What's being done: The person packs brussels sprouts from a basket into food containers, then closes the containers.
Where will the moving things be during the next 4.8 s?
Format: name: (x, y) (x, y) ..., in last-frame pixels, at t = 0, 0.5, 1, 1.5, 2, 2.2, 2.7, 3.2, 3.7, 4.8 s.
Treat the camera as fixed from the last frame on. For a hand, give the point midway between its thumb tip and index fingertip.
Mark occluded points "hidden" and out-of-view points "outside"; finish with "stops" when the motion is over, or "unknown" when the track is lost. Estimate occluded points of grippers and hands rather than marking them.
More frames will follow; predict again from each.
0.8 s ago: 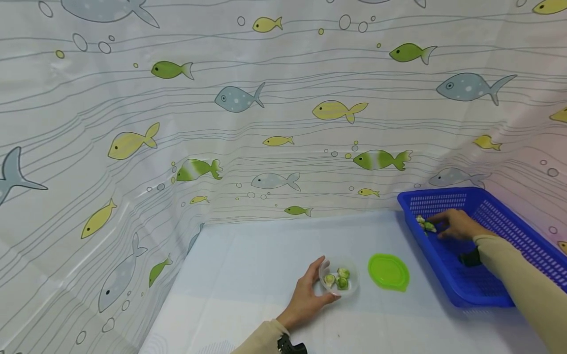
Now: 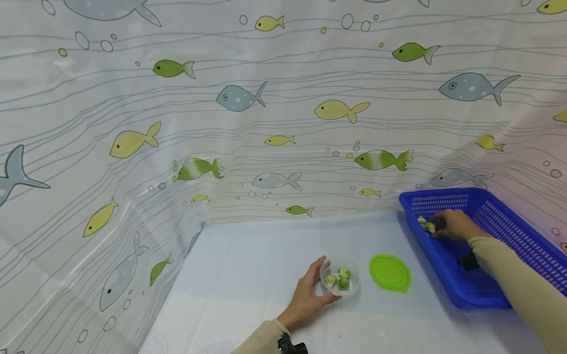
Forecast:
pale green brussels sprout: (430, 227) (427, 226) (432, 223) (429, 220) (425, 215) (420, 212) (393, 226) (370, 244) (353, 261) (346, 276)
right hand: (430, 232) (427, 229) (428, 225) (423, 223) (420, 218) (417, 216) (389, 229) (365, 248) (347, 264) (339, 278)

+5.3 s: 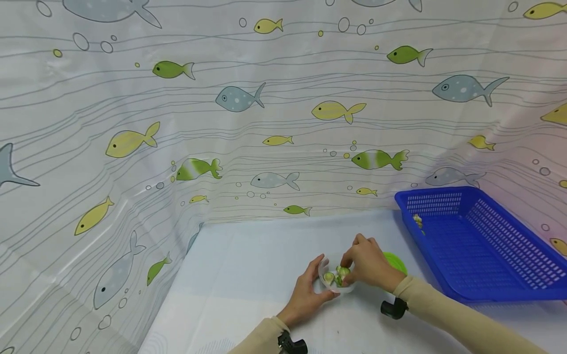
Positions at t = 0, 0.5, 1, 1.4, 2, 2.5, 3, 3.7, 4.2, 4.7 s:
right hand: (337, 278) (340, 278) (341, 280) (342, 279) (339, 276) (352, 250) (389, 213) (412, 223) (418, 234) (420, 234)

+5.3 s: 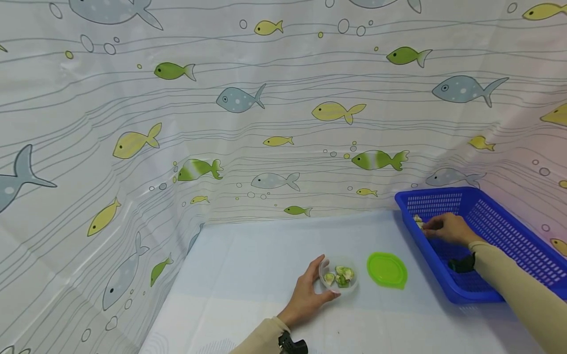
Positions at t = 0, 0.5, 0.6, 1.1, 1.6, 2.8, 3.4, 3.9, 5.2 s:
pale green brussels sprout: hidden hidden hidden hidden (429, 236) (421, 211) (397, 216) (374, 231) (339, 266)
right hand: (422, 233) (424, 235) (425, 236) (425, 237) (426, 236) (417, 212) (393, 218) (370, 234) (333, 268)

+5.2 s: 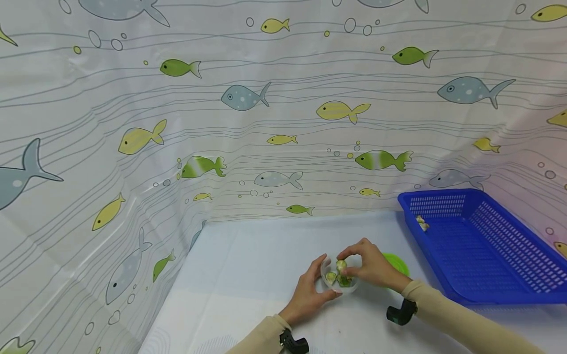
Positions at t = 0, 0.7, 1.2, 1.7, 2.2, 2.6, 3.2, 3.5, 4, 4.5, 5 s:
right hand: (336, 268) (331, 270) (330, 272) (331, 271) (332, 269) (351, 250) (415, 216) (425, 225) (424, 240) (423, 243) (424, 246)

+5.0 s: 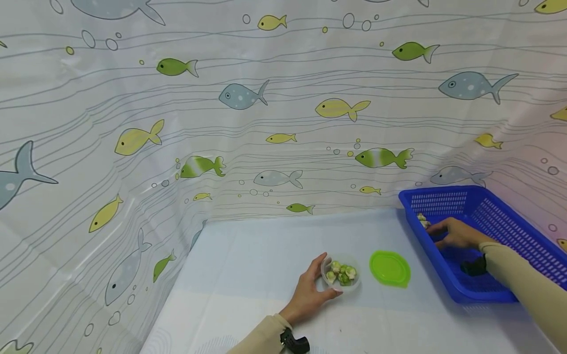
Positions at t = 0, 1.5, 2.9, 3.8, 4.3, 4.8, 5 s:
green brussels sprout: hidden (430, 231) (393, 224) (370, 245) (356, 262) (345, 276) (341, 278)
right hand: (426, 244) (426, 233) (391, 226) (367, 247) (352, 263) (340, 278) (337, 280)

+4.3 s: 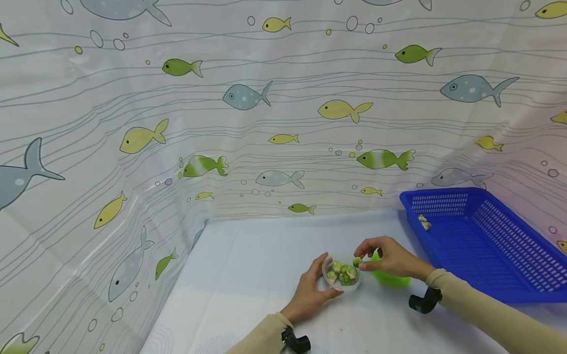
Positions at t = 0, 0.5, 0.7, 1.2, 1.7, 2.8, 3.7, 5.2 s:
green brussels sprout: (357, 262) (346, 276) (343, 278) (337, 282) (337, 283) hidden (337, 283) (337, 283)
right hand: (353, 263) (342, 277) (338, 280) (333, 284) (332, 286) (331, 285) (390, 229) (430, 247)

